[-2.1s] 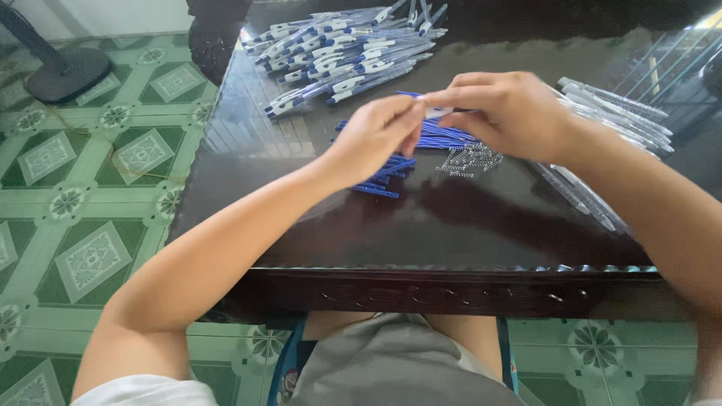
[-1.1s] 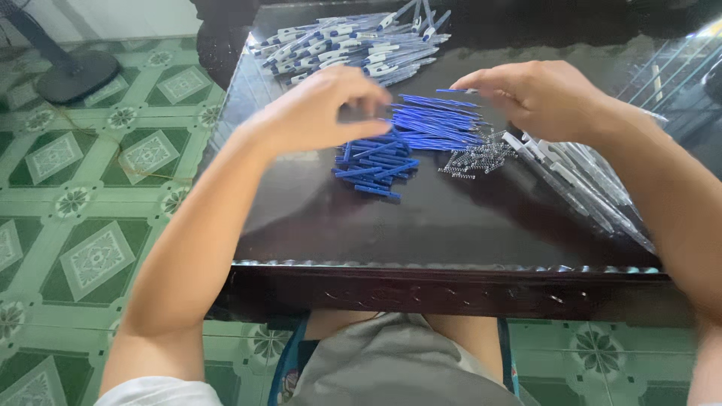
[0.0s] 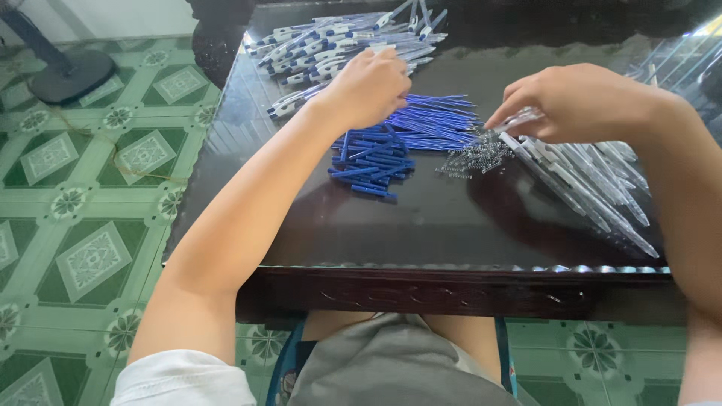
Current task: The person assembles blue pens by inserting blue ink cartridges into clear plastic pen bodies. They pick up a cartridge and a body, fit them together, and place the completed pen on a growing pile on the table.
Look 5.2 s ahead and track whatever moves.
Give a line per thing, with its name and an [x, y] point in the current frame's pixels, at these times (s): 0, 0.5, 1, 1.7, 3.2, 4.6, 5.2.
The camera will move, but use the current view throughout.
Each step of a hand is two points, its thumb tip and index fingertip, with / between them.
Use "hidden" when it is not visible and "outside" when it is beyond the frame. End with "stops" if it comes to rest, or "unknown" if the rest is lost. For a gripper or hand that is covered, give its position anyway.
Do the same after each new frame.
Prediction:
clear pen body with white clip: [523, 117] [551, 82] [572, 109] hidden hidden hidden hidden
clear pen body with white clip: hidden hidden hidden hidden [471, 91] [477, 105] [508, 92]
left hand: [406, 106]/[397, 96] [359, 97]/[344, 83] [352, 88]/[342, 82] [355, 59]/[357, 70] [421, 108]/[419, 99] [420, 97]/[394, 120] [396, 96]/[368, 124]
right hand: [511, 135]/[490, 134] [532, 92]/[540, 82] [524, 80]/[539, 69] [495, 96]/[494, 73] [473, 98]/[447, 81] [460, 109]/[441, 95] [473, 75]/[457, 85]

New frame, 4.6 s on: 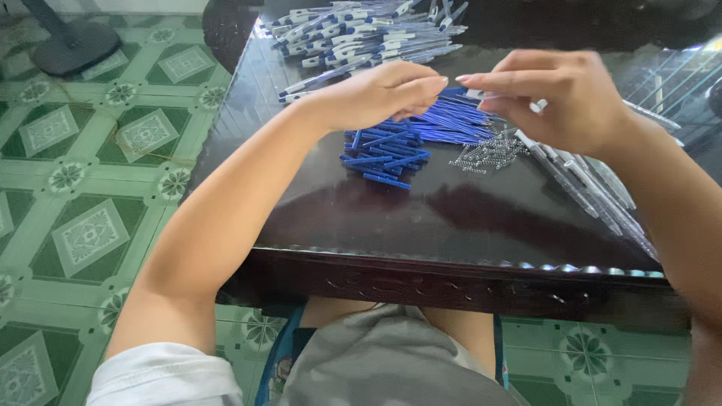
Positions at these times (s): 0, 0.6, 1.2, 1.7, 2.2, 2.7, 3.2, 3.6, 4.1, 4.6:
clear pen body with white clip: [502, 98] [534, 87] [508, 85] [538, 98] [539, 115] [579, 89] [578, 101] [583, 112] hidden hidden
short dark blue pen plunger: [453, 91] [445, 86] [375, 115] [330, 134] stops
left hand: [446, 86]/[416, 109] [421, 83]/[389, 110] [374, 140]/[364, 125] [428, 101]/[426, 94] [411, 56]/[407, 61] [369, 183]/[370, 192] [366, 108]/[334, 97] [369, 97]/[355, 82] [347, 94]/[337, 96] [347, 57]/[337, 56]
right hand: [482, 101]/[465, 86] [498, 68]/[481, 77] [506, 92]/[481, 76] [505, 98]/[492, 92] [506, 137]/[513, 137] [557, 95]/[562, 84] [549, 92]/[568, 88] [543, 88]/[556, 79] [542, 73]/[546, 60] [547, 61]/[546, 65]

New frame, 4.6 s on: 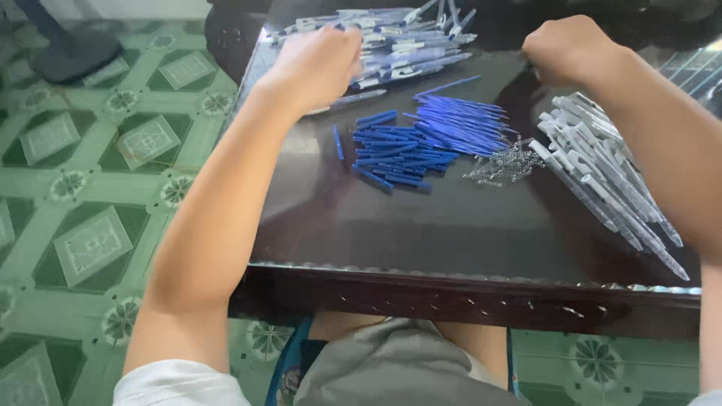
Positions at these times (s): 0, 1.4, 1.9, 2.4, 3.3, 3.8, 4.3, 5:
clear pen body with white clip: hidden [474, 114] [485, 126] [511, 97] [552, 95] [591, 113] [572, 129] [592, 89]
left hand: [354, 65]/[344, 64] [429, 98]/[437, 107] [453, 131]/[428, 125] [423, 89]/[406, 113] [500, 75]/[494, 84] [427, 78]/[432, 80] [421, 78]/[407, 56] [332, 113]/[320, 79]
right hand: [554, 67]/[553, 71] [479, 118]/[478, 117] [472, 129]/[460, 119] [534, 99]/[482, 90] [540, 107]/[531, 122] [576, 117]/[548, 125] [554, 142]/[549, 145] [571, 94]/[595, 95]

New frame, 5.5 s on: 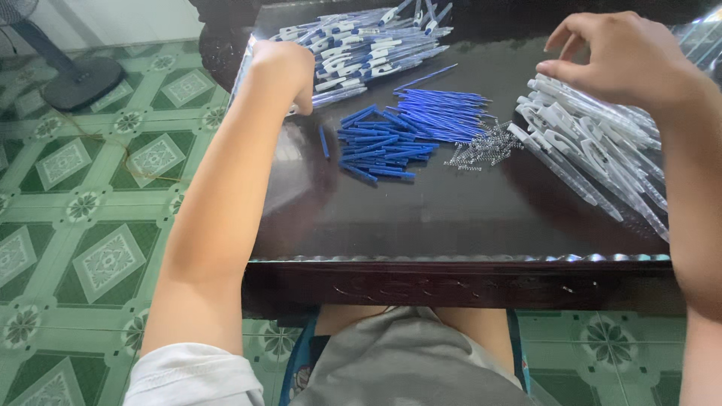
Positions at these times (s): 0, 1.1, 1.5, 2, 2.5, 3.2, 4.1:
clear pen body with white clip: [327, 99] [473, 67] [478, 71] [482, 75] [484, 81] [498, 69] [492, 88]
thin blue ink cartridge: hidden hidden hidden hidden hidden [466, 70] [468, 87]
short dark blue pen plunger: hidden hidden [448, 69] [443, 72] [443, 82] [417, 86] hidden
left hand: [303, 109]/[295, 86] [441, 73]/[440, 59] [456, 83]/[421, 77] [439, 67]/[406, 101] [448, 95]/[416, 102] [405, 83]/[388, 117] [436, 77]/[438, 83]
right hand: [539, 66]/[553, 54] [488, 83]/[481, 75] [487, 82]/[494, 94] [485, 82]/[455, 64] [491, 88]/[460, 71] [517, 74]/[472, 65] [497, 92]/[467, 88]

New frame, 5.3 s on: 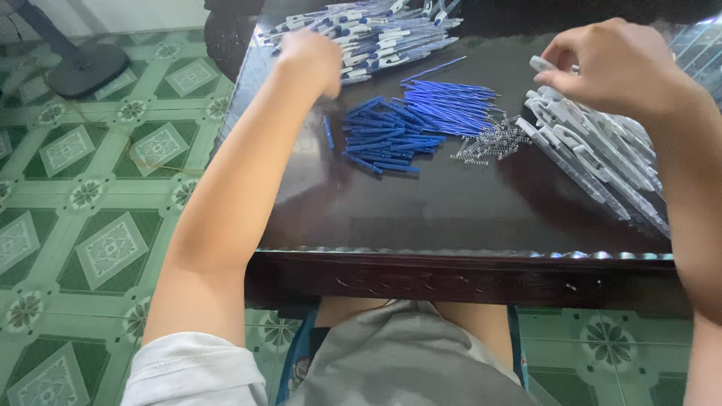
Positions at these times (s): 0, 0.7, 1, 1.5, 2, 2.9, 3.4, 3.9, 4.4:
clear pen body with white clip: [553, 70] [569, 95] hidden hidden hidden hidden hidden hidden hidden
clear pen body with white clip: hidden hidden [420, 55] [488, 82] [495, 86] [506, 71] [499, 76] [533, 80] [537, 113]
thin blue ink cartridge: hidden hidden hidden hidden hidden [471, 67] [463, 72] [465, 78] [452, 82]
left hand: [326, 84]/[320, 79] [296, 97]/[276, 85] [358, 54]/[367, 54] [429, 54]/[426, 76] [435, 70]/[425, 93] [383, 95]/[373, 95] [433, 93]/[407, 75] [429, 78]/[413, 80] [427, 67]/[411, 45]
right hand: [540, 76]/[550, 73] [531, 58]/[535, 38] [487, 78]/[497, 13] [491, 95]/[487, 82] [488, 99]/[472, 92] [527, 74]/[480, 63] [523, 81]/[471, 68] [528, 87]/[509, 86] [524, 121]/[520, 123]

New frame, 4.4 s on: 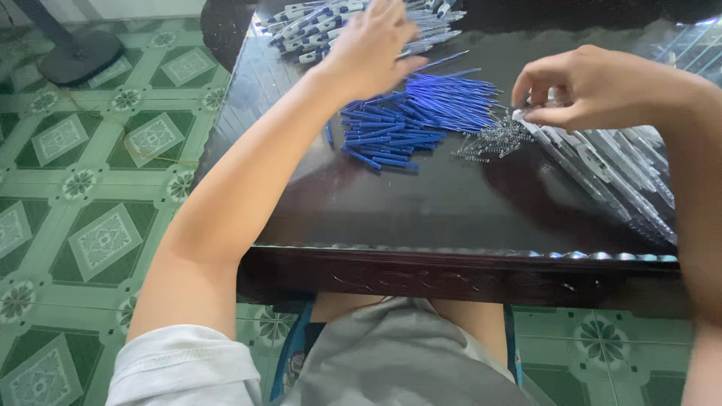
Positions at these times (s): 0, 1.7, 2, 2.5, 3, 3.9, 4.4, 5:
clear pen body with white clip: hidden hidden [489, 73] [498, 66] [514, 59] [518, 76] [547, 104] [576, 84]
thin blue ink cartridge: hidden hidden hidden hidden [474, 53] [485, 80] [444, 61] [442, 67]
right hand: [526, 117]/[522, 119] [499, 79]/outside [489, 83]/[471, 66] [509, 74]/[469, 59] [517, 62]/[482, 55] [514, 85]/[485, 89] [540, 122]/[507, 118] [565, 90]/[573, 89]

